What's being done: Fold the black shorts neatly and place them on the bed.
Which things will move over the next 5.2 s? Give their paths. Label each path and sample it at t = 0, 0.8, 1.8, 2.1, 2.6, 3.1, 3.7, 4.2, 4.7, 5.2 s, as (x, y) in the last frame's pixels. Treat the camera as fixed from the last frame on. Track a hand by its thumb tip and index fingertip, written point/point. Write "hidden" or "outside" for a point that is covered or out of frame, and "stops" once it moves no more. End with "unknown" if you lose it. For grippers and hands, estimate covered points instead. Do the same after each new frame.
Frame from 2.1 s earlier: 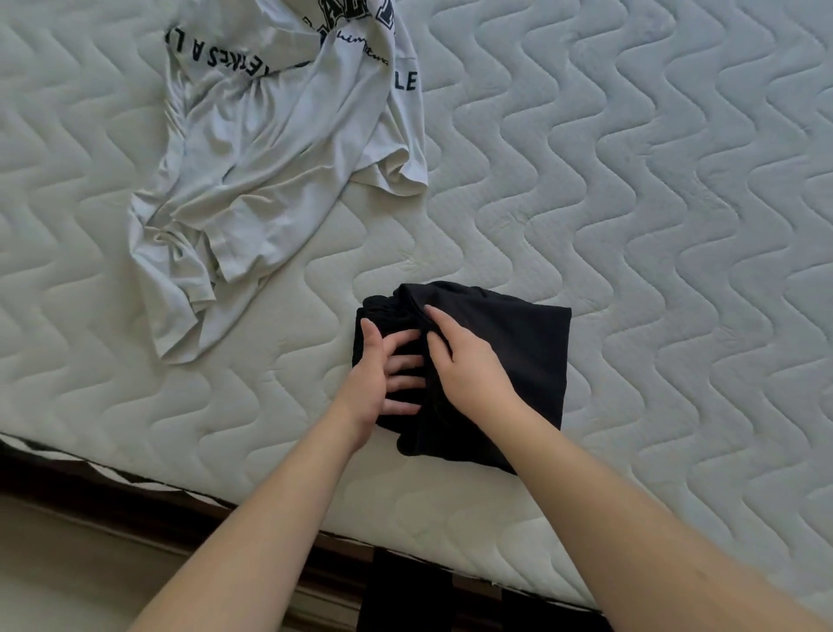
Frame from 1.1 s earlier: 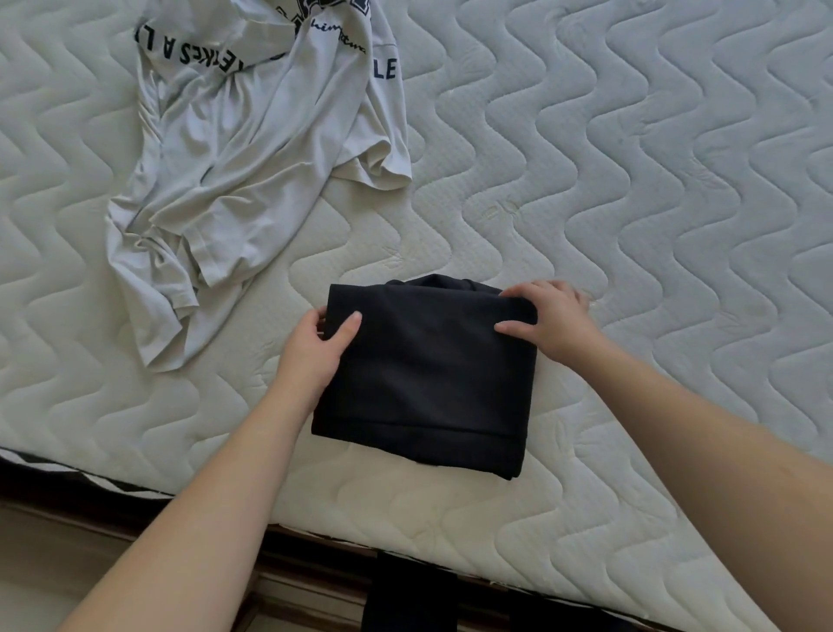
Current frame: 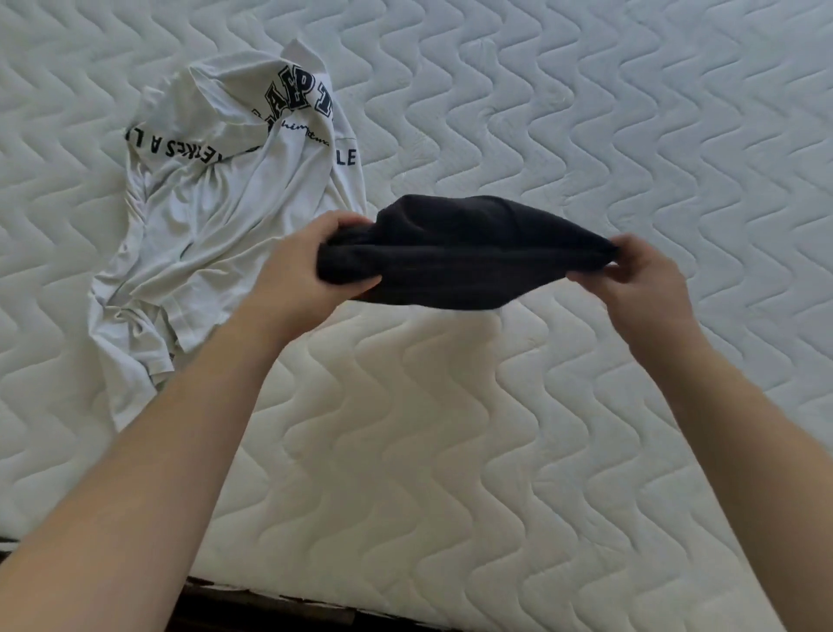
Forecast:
black shorts: (462, 253) (488, 351) (484, 353) (478, 353) (489, 353) (504, 389) (759, 579) outside outside hidden
left hand: (379, 279)/(374, 226) (424, 385)/(403, 357) (424, 345)/(401, 347) (424, 350)/(380, 345) (437, 357)/(418, 339) (451, 374)/(421, 351) (672, 555)/(620, 462) outside outside unknown
right hand: (570, 269)/(583, 256) (539, 407)/(530, 411) (563, 388)/(559, 411) (564, 346)/(578, 341) (546, 325)/(556, 326) (576, 366)/(576, 353) outside outside unknown

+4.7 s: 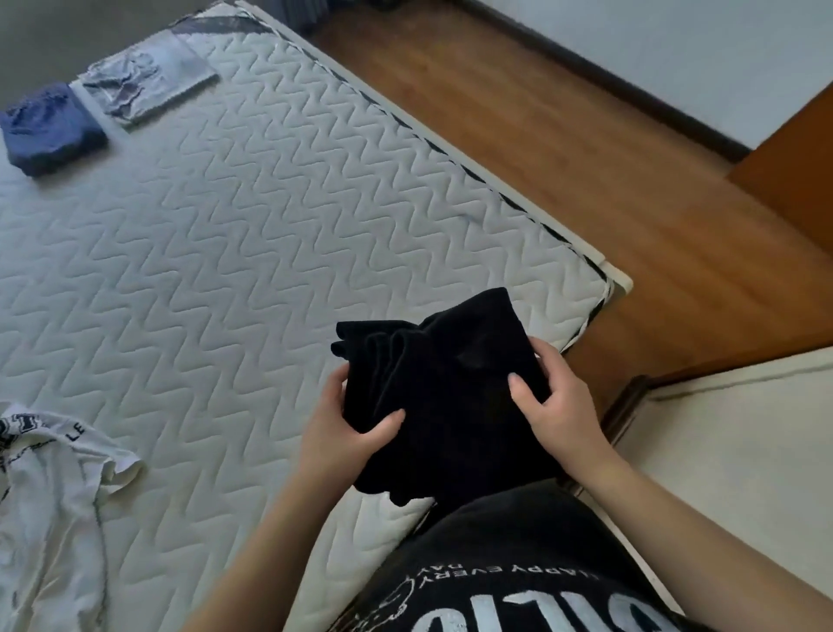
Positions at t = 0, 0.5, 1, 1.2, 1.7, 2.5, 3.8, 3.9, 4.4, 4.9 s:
black shorts: (445, 404) (559, 373) (668, 252) (682, 209) (693, 147) (793, 22) outside outside outside outside
left hand: (402, 417)/(370, 368) (499, 358)/(493, 311) (635, 233)/(616, 192) (648, 197)/(631, 157) (657, 130)/(641, 100) (768, 11)/outside outside outside outside outside
right hand: (509, 376)/(513, 342) (642, 351)/(657, 321) (723, 238)/(729, 216) (729, 192)/(731, 173) (748, 135)/(750, 123) (830, 6)/(823, 5) outside outside outside outside

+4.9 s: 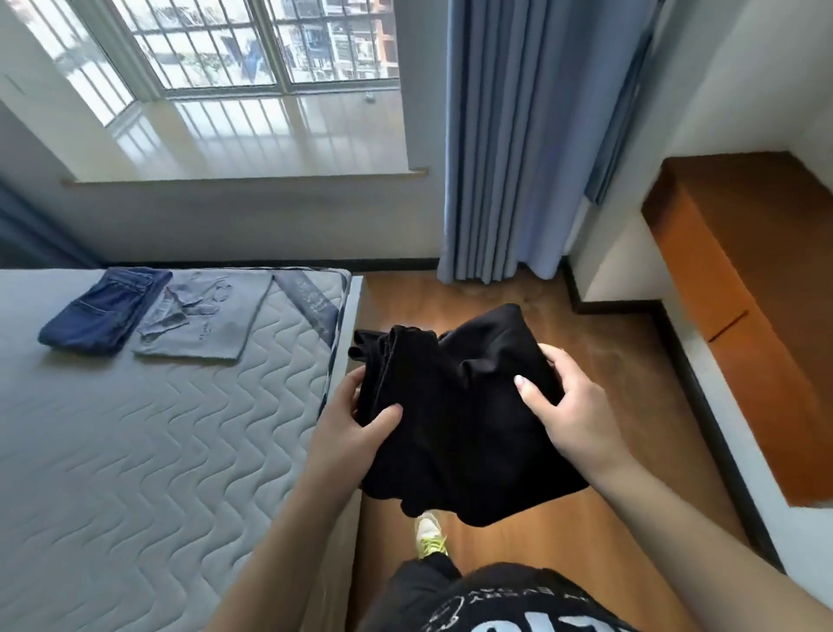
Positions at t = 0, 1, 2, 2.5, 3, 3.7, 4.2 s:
black shorts: (466, 420) (429, 156) (319, 101) (272, 85) (200, 107) (104, 139) (65, 205)
left hand: (399, 408)/(388, 367) (380, 143)/(369, 131) (288, 101)/(274, 106) (245, 86)/(227, 91) (172, 116)/(153, 124) (75, 142)/(55, 149) (35, 217)/(21, 233)
right hand: (517, 381)/(526, 348) (463, 134)/(464, 122) (332, 83)/(326, 67) (277, 72)/(269, 58) (200, 90)/(189, 82) (107, 129)/(96, 129) (75, 188)/(67, 188)

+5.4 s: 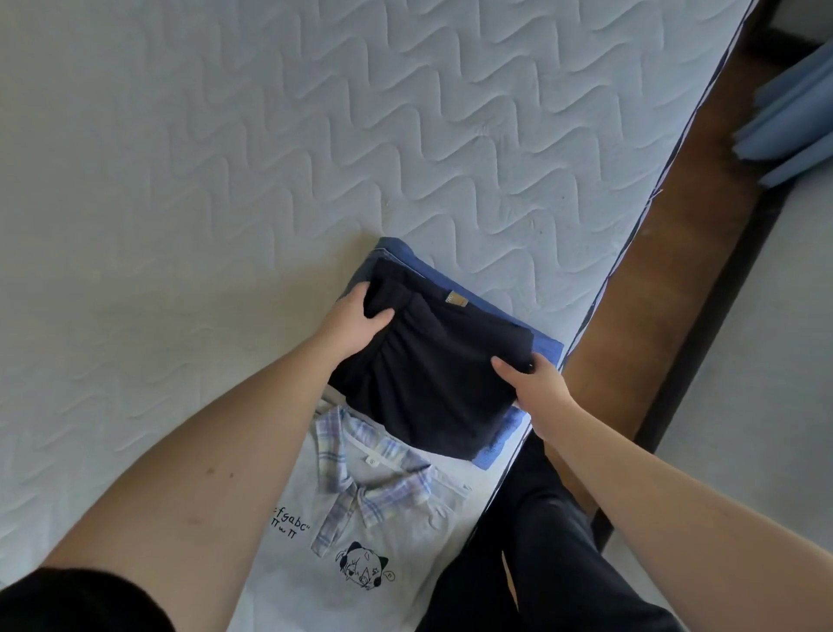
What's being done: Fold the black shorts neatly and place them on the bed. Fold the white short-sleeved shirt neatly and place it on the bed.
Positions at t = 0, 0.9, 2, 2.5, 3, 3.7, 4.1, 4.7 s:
left hand: (394, 309)/(368, 280) (398, 283)/(399, 271) (376, 354)/(375, 315) (379, 409)/(382, 369) (371, 506)/(371, 481) outside outside outside
right hand: (491, 356)/(507, 355) (510, 343)/(525, 340) (467, 386)/(501, 330) (442, 454)/(436, 408) (504, 509)/(507, 471) outside outside outside

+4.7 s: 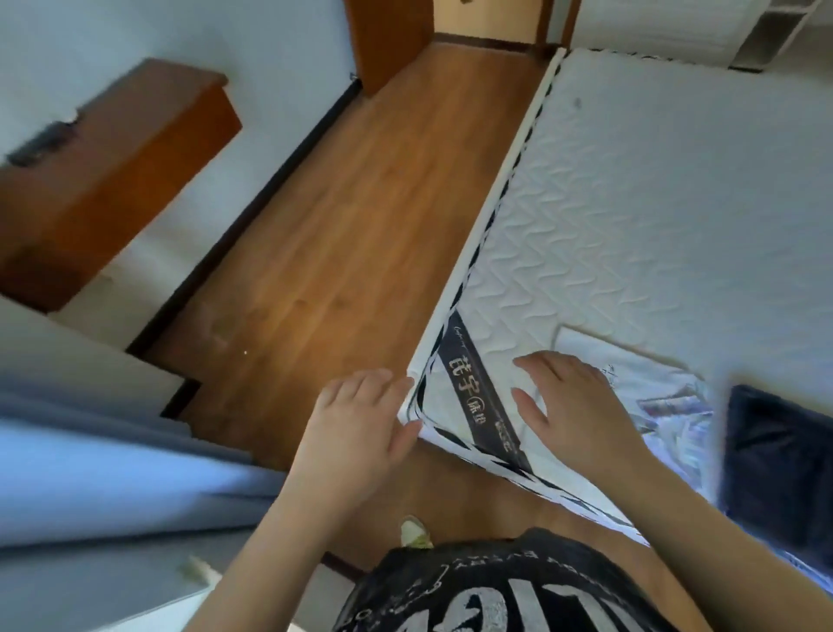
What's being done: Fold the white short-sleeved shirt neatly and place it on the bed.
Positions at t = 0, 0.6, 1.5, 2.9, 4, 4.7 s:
left hand: (415, 419)/(403, 388) (269, 385)/(254, 366) (115, 259)/(125, 254) (278, 9)/(286, 12) outside outside
right hand: (522, 395)/(524, 370) (351, 337)/(352, 318) (190, 269)/(197, 254) (315, 33)/(324, 33) outside outside

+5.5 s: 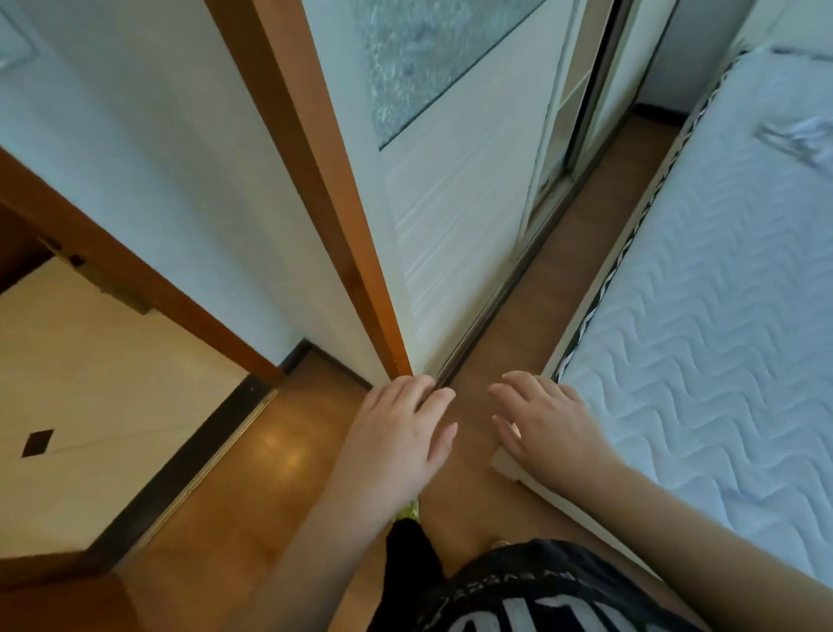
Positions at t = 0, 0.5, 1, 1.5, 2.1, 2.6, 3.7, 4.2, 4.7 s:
left hand: (450, 427)/(445, 397) (449, 287)/(459, 268) (500, 209)/(500, 200) (592, 116)/(585, 116) (738, 65)/(738, 61) outside outside outside outside
right hand: (497, 420)/(495, 394) (488, 306)/(500, 291) (540, 215)/(549, 205) (617, 149)/(623, 144) (750, 113)/(767, 107) outside outside outside outside

